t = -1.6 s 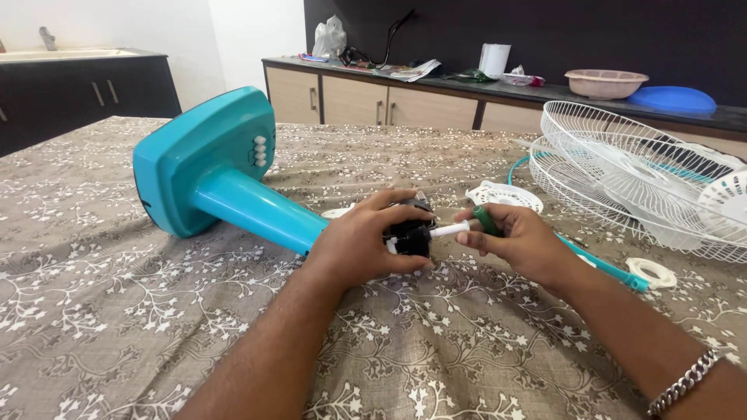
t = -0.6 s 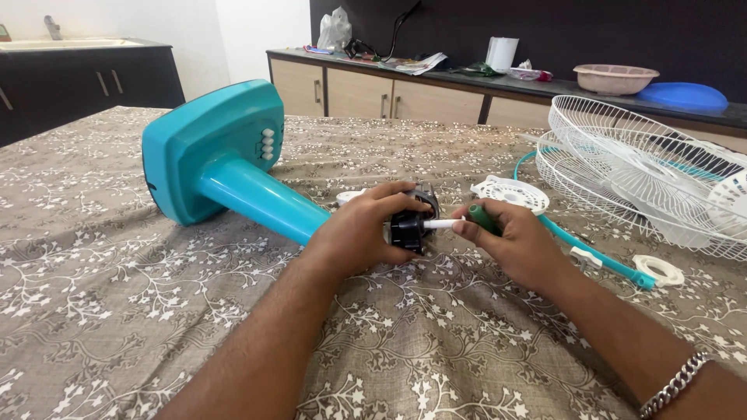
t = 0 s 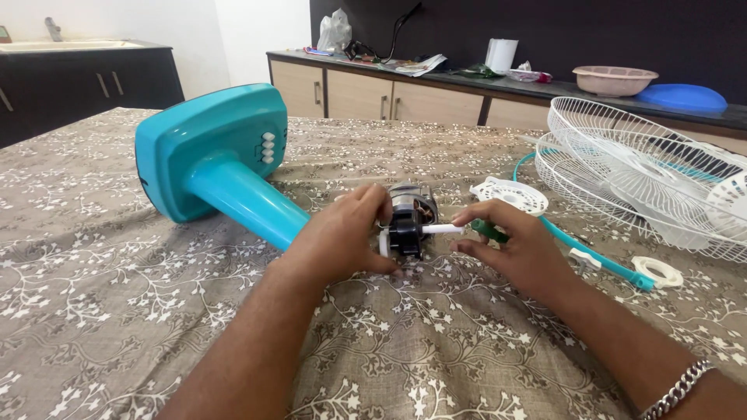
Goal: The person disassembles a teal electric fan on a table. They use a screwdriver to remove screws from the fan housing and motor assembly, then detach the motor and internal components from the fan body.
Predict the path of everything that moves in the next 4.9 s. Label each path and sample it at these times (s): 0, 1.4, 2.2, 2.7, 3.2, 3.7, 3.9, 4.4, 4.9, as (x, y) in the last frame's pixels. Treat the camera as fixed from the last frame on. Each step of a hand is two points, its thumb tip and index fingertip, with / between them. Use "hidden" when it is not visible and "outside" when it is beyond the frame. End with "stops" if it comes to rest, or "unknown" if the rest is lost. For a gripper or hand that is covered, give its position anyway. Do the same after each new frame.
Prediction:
green-handled screwdriver: (488, 230) (488, 230) (487, 237) (483, 241) (483, 223) (474, 223) (489, 226) (487, 227) (478, 230)
left hand: (395, 273)/(384, 213) (386, 269)/(378, 229) (387, 272)/(377, 231) (420, 268)/(404, 204) (413, 237)/(411, 219) (418, 237)/(415, 220) (418, 236)/(416, 217) (419, 238)/(418, 217) (422, 240)/(425, 223)
right hand: (458, 247)/(457, 222) (461, 231)/(464, 227) (456, 243)/(460, 241) (452, 249)/(455, 231) (443, 244)/(447, 210) (446, 227)/(444, 209) (449, 241)/(448, 218) (452, 233)/(450, 218) (449, 236)/(441, 228)

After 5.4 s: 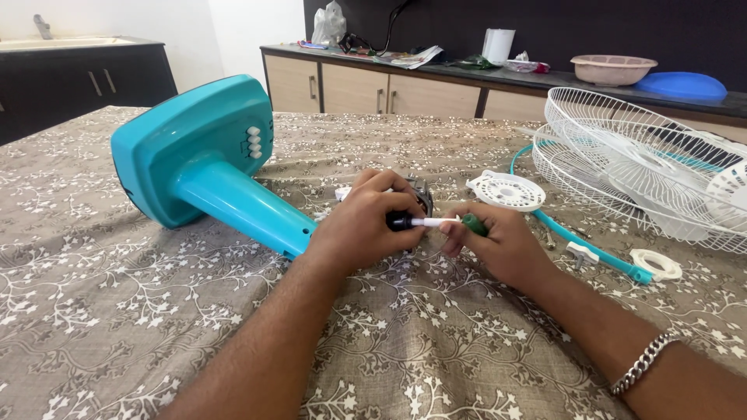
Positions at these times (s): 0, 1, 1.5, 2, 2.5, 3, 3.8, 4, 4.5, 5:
grey fan motor with black gearbox: (411, 210) (412, 208) (412, 210) (407, 211) (410, 212) (392, 214) (397, 209) (398, 208) (397, 210) (403, 206)
green-handled screwdriver: (473, 224) (476, 219) (535, 195) (527, 214) (540, 186) (451, 190) (429, 255) (426, 259) (407, 246) (429, 246)
white plastic oscillation knob: (444, 222) (445, 222) (517, 200) (516, 220) (519, 227) stops
left hand: (419, 235)/(418, 219) (423, 235)/(420, 217) (424, 237)/(419, 220) (427, 243)/(421, 206) (418, 260)/(397, 172) (381, 261)/(403, 182) (372, 252)/(387, 192) (377, 248)/(388, 190) (383, 248)/(385, 191) (389, 246)/(391, 191)
right hand: (445, 231)/(439, 226) (451, 226)/(451, 209) (502, 201)/(523, 202) (499, 226)/(524, 213) (527, 179)/(522, 187) (462, 187)/(461, 194) (427, 244)/(401, 256) (417, 249)/(396, 260) (412, 247)/(398, 261) (404, 250)/(403, 248)

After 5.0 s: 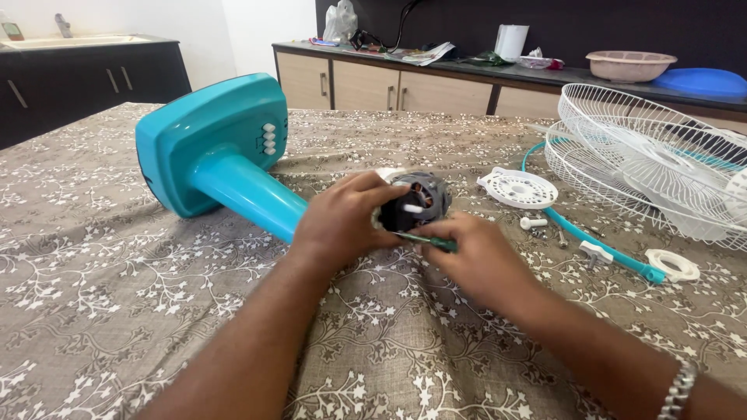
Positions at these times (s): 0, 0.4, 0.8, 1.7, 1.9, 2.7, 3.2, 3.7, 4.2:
green-handled screwdriver: (441, 244) (438, 240) (432, 254) (429, 257) (421, 254) (437, 255) (410, 245) (437, 262) (428, 243)
left hand: (402, 243)/(405, 188) (401, 236)/(395, 183) (389, 242)/(385, 190) (388, 248)/(385, 194) (389, 243)/(391, 193) stops
right hand: (416, 246)/(415, 245) (419, 242)/(418, 247) (428, 242)/(404, 255) (422, 244)/(406, 261) (411, 245)/(400, 263) (423, 241)/(410, 257) (411, 251)/(412, 253) (417, 242)/(407, 259) (412, 248)/(415, 263)

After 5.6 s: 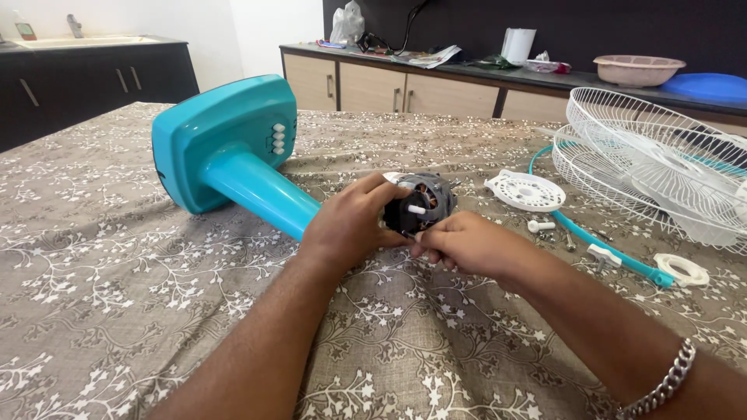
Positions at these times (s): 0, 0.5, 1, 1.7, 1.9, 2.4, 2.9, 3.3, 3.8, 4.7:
green-handled screwdriver: (418, 239) (428, 235) (419, 236) (428, 239) (436, 238) (427, 237) (438, 238) (435, 236) (439, 239) (441, 239)
right hand: (420, 239)/(411, 259) (418, 244)/(431, 248) (422, 241)/(426, 244) (425, 245)/(427, 251) (423, 245)/(426, 244) (424, 241)/(420, 236) (427, 241)/(427, 246) (429, 238)/(435, 251) (430, 242)/(434, 251) (426, 247)/(428, 246)

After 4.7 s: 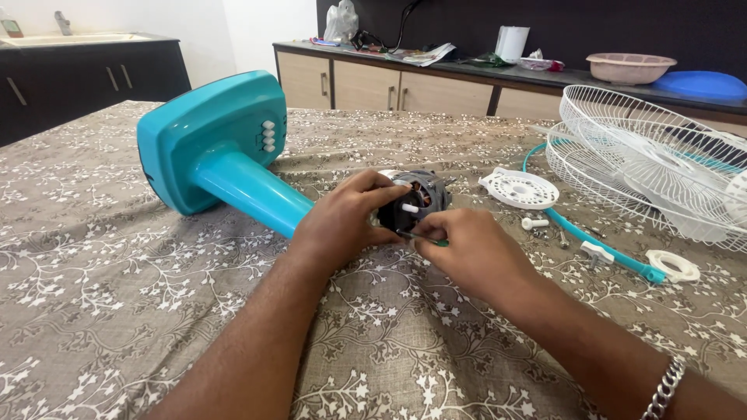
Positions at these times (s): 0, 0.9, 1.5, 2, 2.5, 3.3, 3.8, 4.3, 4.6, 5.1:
right hand: (420, 248)/(422, 247) (419, 249)/(420, 248) (420, 248)/(421, 242) (419, 247)/(425, 245) (422, 246)/(427, 243) (422, 246)/(420, 242) (426, 248)/(422, 250) (429, 247)/(427, 251) (433, 239)/(426, 255) (423, 242)/(425, 240)

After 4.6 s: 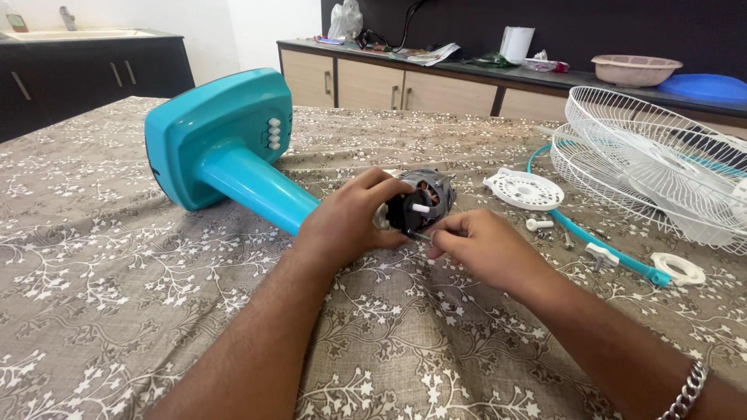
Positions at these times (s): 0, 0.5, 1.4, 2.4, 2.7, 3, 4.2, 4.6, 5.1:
green-handled screwdriver: (431, 238) (437, 234) (445, 235) (449, 235) (447, 239) (468, 215) (456, 214) (451, 213) (449, 210)
right hand: (438, 238)/(431, 255) (428, 241)/(430, 240) (434, 238)/(433, 239) (432, 240)/(427, 229) (433, 246)/(432, 247) (425, 229)/(437, 231) (413, 234)/(425, 202) (415, 236)/(424, 202) (413, 230)/(423, 202)

